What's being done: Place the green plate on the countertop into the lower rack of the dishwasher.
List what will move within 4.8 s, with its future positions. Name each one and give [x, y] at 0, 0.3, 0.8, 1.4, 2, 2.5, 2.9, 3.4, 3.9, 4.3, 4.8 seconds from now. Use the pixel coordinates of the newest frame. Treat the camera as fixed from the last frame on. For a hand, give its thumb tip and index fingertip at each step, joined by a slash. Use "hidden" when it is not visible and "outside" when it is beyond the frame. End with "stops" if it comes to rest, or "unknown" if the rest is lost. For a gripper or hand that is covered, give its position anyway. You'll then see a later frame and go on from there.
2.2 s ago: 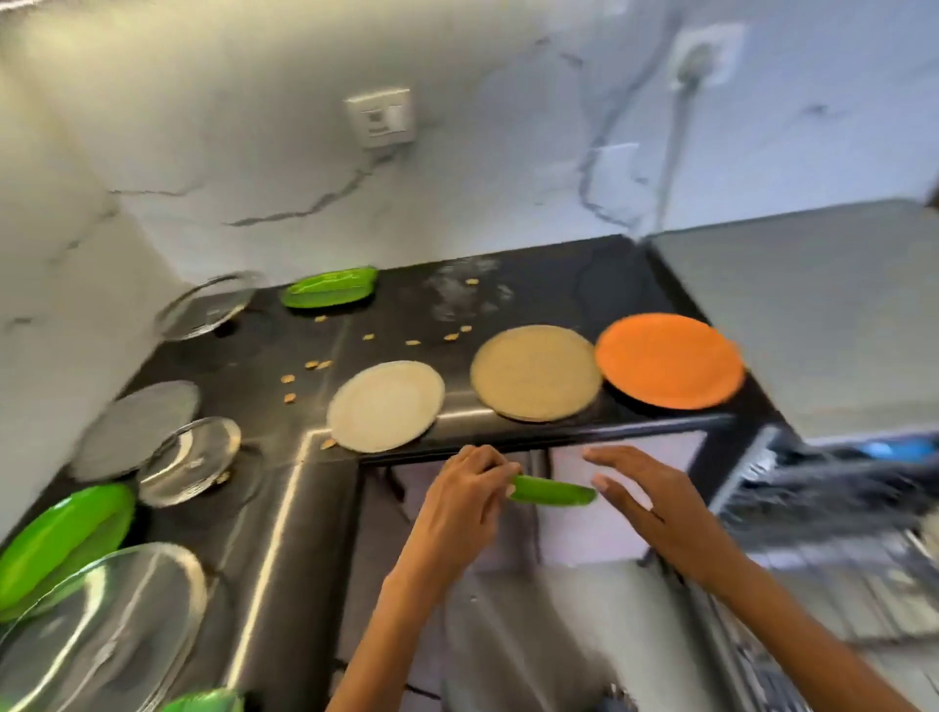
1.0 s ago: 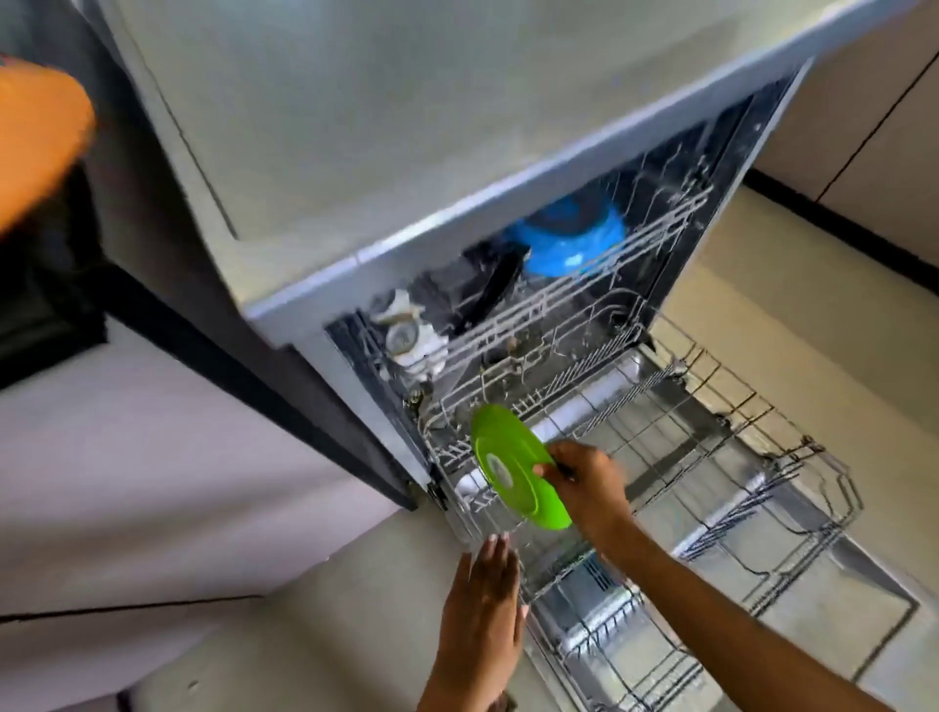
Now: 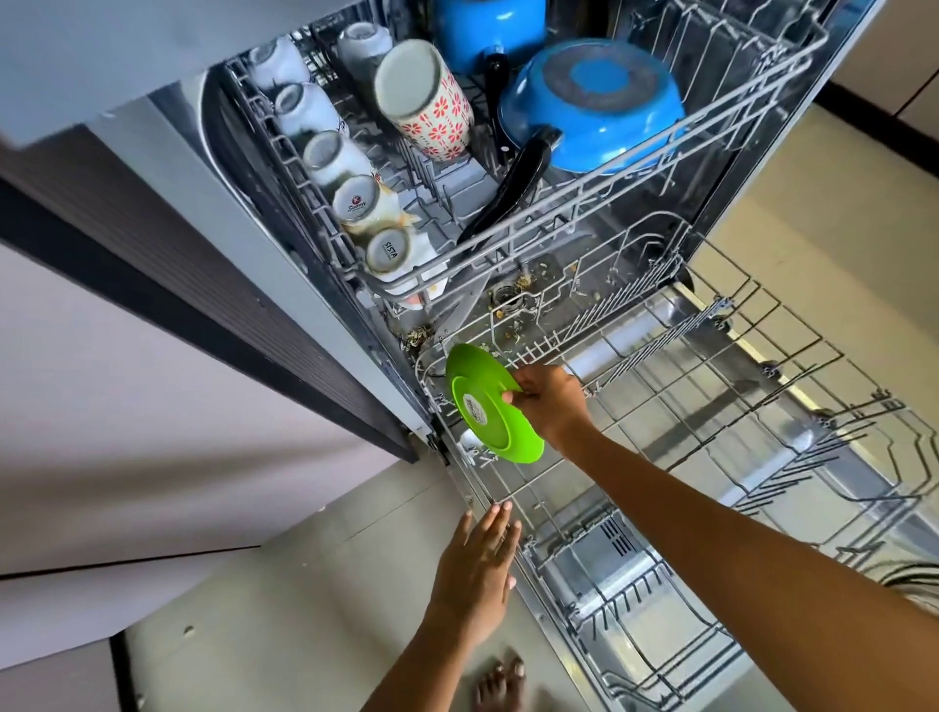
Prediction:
left hand: [512, 621]/[515, 547] [515, 618]/[517, 545] [516, 613]/[516, 540] [418, 613]/[422, 582] unknown
right hand: [504, 392]/[516, 391] [515, 395]/[510, 393] [501, 396]/[491, 388] [503, 522]/[460, 508] unknown

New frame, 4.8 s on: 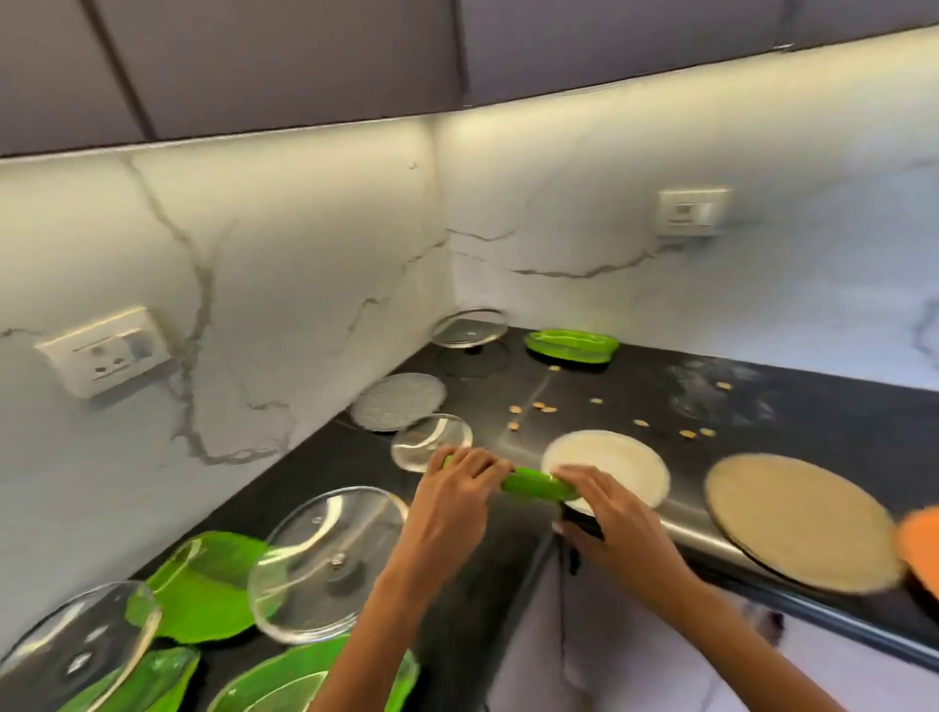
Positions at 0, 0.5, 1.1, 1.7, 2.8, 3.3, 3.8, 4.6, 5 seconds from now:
round green plate: [514, 479] outside outside outside outside outside stops
wide green leaf-shaped plate: [301, 687] hidden hidden hidden hidden hidden hidden outside [354, 696]
left hand: [491, 488]/[513, 469] outside outside outside outside unknown
right hand: [557, 522]/[555, 472] outside outside outside outside outside [768, 522]/[753, 516] [438, 604]/[427, 603] [491, 604]/[474, 600]

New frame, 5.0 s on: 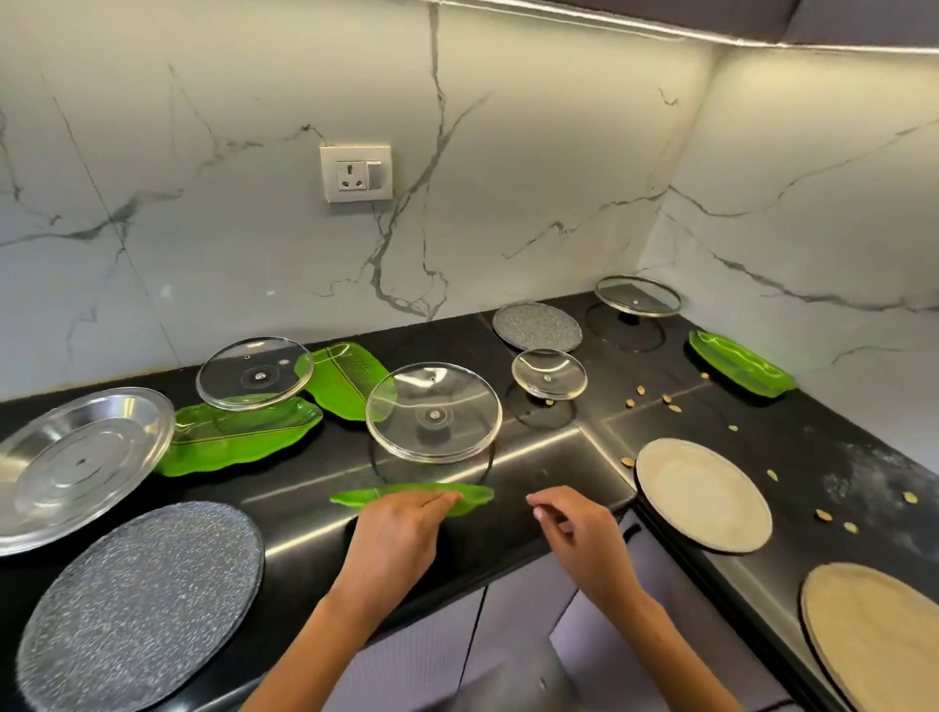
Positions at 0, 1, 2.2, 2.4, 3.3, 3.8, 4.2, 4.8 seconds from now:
wide green leaf-shaped plate: [412, 498] hidden outside outside outside outside stops

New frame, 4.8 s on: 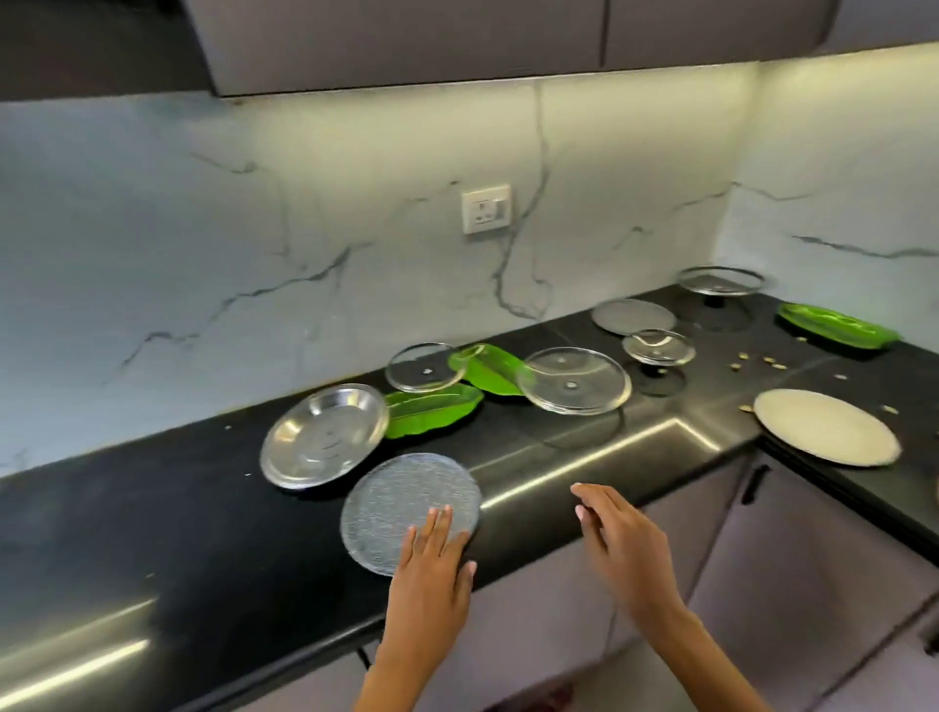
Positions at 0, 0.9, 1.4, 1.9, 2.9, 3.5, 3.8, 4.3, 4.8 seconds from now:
long green leaf-shaped plate: [428, 410] [420, 393] [450, 402] [571, 467] hidden outside outside outside outside
left hand: [470, 568]/[470, 556] [416, 464]/[428, 442] [430, 464]/[450, 447] [548, 461]/[571, 463] unknown
right hand: [584, 509]/[576, 493] [538, 454]/[531, 442] [579, 476]/[571, 462] [648, 498]/[653, 476] unknown

